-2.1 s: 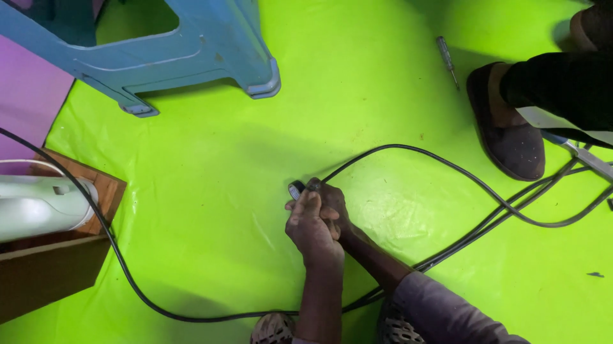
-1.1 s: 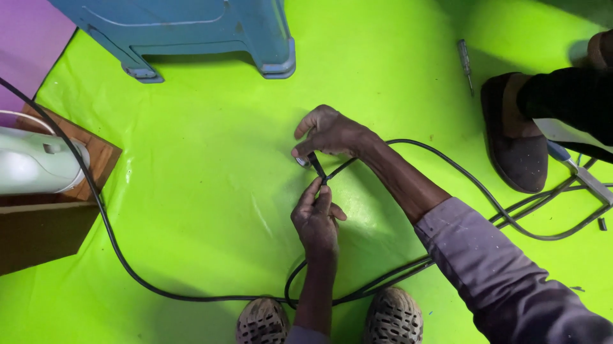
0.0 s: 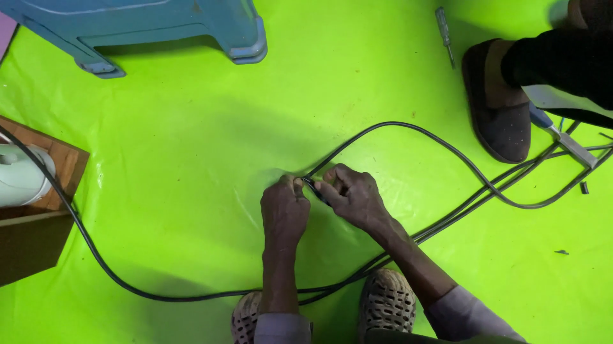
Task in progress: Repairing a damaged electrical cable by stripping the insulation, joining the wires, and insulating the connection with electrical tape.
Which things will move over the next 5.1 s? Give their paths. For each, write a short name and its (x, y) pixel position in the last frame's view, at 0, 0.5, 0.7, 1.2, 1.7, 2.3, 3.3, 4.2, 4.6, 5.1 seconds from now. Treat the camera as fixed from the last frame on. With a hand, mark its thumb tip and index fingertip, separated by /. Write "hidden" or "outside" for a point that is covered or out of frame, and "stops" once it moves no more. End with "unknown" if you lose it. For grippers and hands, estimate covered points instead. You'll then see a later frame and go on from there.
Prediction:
black electrical tape roll: (323, 193) (326, 207) (326, 209) (310, 208) (346, 189) (331, 185) (348, 187) (332, 204) (315, 185) (305, 170)
long black electrical cable: (310, 175) (313, 178) (312, 180) (307, 181) (337, 173) (320, 175) (328, 185) (324, 180) (322, 177) (317, 168)
left hand: (294, 183)/(298, 186) (298, 184)/(304, 187) (297, 186)/(302, 193) (294, 191)/(299, 197) (318, 186)/(326, 189) (304, 185)/(311, 184) (322, 190)/(321, 185) (310, 183)/(320, 197) (306, 185)/(314, 197) (301, 181)/(305, 182)
right hand: (322, 186)/(327, 184) (314, 190)/(319, 201) (311, 191)/(317, 202) (301, 191)/(313, 204) (308, 163)/(307, 172) (335, 176)/(334, 173) (335, 173)/(335, 167) (327, 192)/(326, 190) (317, 186)/(318, 180) (314, 173)/(318, 161)

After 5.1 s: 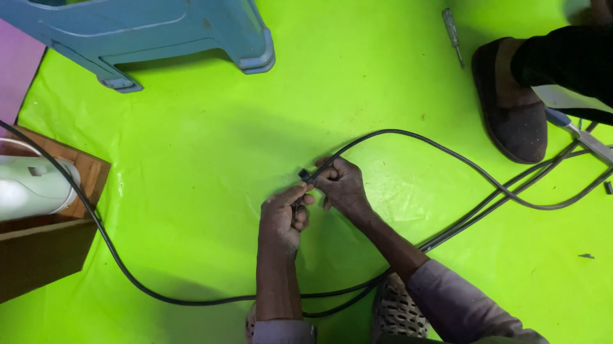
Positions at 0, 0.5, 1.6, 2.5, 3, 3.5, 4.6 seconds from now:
black electrical tape roll: (306, 176) (303, 179) (329, 185) (312, 195) (298, 182) (309, 167) (340, 212)
long black electrical cable: (317, 174) (315, 175) (316, 172) (315, 183) (320, 178) (320, 177) (336, 189)
left hand: (301, 187)/(306, 187) (298, 188)/(299, 181) (297, 181)/(306, 183) (299, 186)/(306, 197) (305, 186)/(312, 190) (307, 185)/(310, 179) (320, 177)/(329, 187)
right hand: (315, 178)/(319, 166) (365, 152)/(367, 149) (333, 194)/(334, 181) (310, 205)/(317, 197) (312, 187)/(303, 178) (323, 147)/(330, 157) (347, 188)/(337, 202)

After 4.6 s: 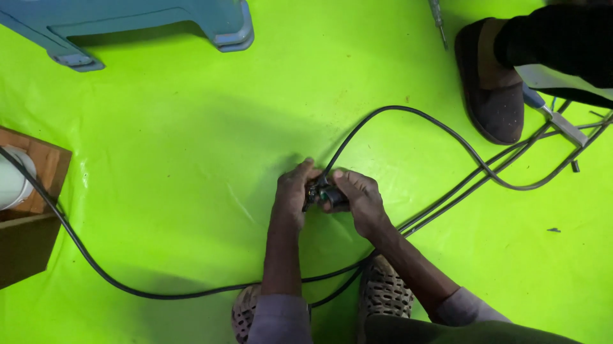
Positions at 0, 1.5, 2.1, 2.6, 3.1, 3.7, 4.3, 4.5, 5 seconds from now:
black electrical tape roll: (331, 196) (329, 193) (369, 198) (357, 193) (336, 194) (321, 222) (335, 219) (342, 210) (344, 200)
long black electrical cable: (326, 173) (374, 166) (362, 167) (339, 165) (351, 165) (365, 177) (347, 173) (336, 168) (328, 175)
left hand: (309, 161)/(318, 171) (371, 178)/(376, 165) (357, 177)/(357, 166) (339, 169)/(336, 161) (352, 169)/(352, 167) (362, 191)/(365, 186) (345, 180)/(348, 171) (334, 170)/(336, 163) (327, 173)/(329, 169)
right hand: (338, 171)/(327, 185) (346, 186)/(328, 157) (313, 202)/(309, 175) (350, 201)/(349, 192) (332, 200)/(321, 195) (325, 225)/(292, 240) (360, 210)/(336, 199) (319, 259)/(348, 194) (355, 209)/(351, 196)

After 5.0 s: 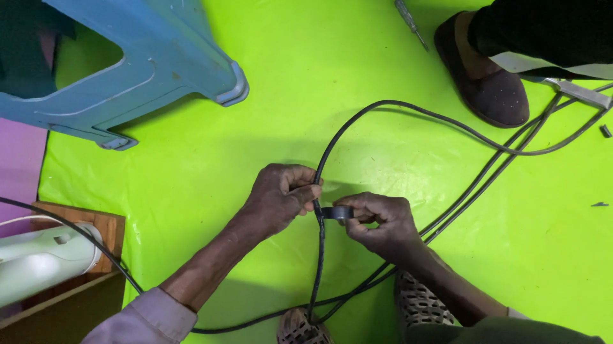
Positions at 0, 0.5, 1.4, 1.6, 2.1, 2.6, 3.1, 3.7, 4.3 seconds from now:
black electrical tape roll: (337, 212) (319, 227) (302, 239) (294, 233) (321, 222) (334, 207) (304, 249) (319, 246) (310, 236)
long black electrical cable: (316, 192) (325, 193) (318, 193) (311, 190) (312, 186) (310, 189) (316, 195) (319, 207) (323, 202)
left hand: (313, 191)/(317, 186) (325, 197)/(330, 192) (319, 194)/(324, 186) (311, 192)/(314, 186) (311, 188)/(315, 183) (306, 180)/(311, 175) (315, 191)/(322, 186) (319, 226)/(321, 216) (321, 216)/(324, 201)
right hand: (350, 219)/(342, 207) (319, 224)/(304, 229) (317, 237)/(316, 242) (308, 262)/(326, 209) (327, 236)/(333, 229) (336, 214)/(338, 209) (308, 252)/(299, 249) (320, 248)/(311, 250) (323, 248)/(311, 265)

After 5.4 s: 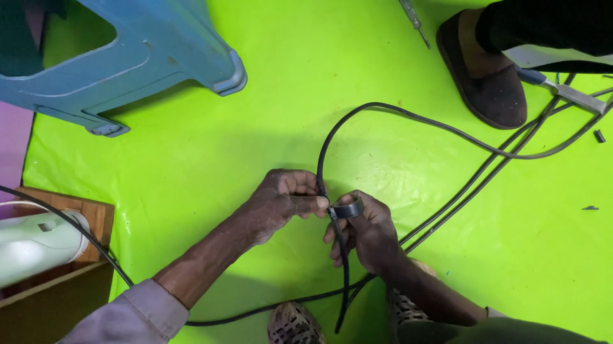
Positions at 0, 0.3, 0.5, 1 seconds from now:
right hand: (348, 200)/(339, 213) (341, 202)/(336, 224) (340, 197)/(340, 224) (329, 199)/(331, 220)

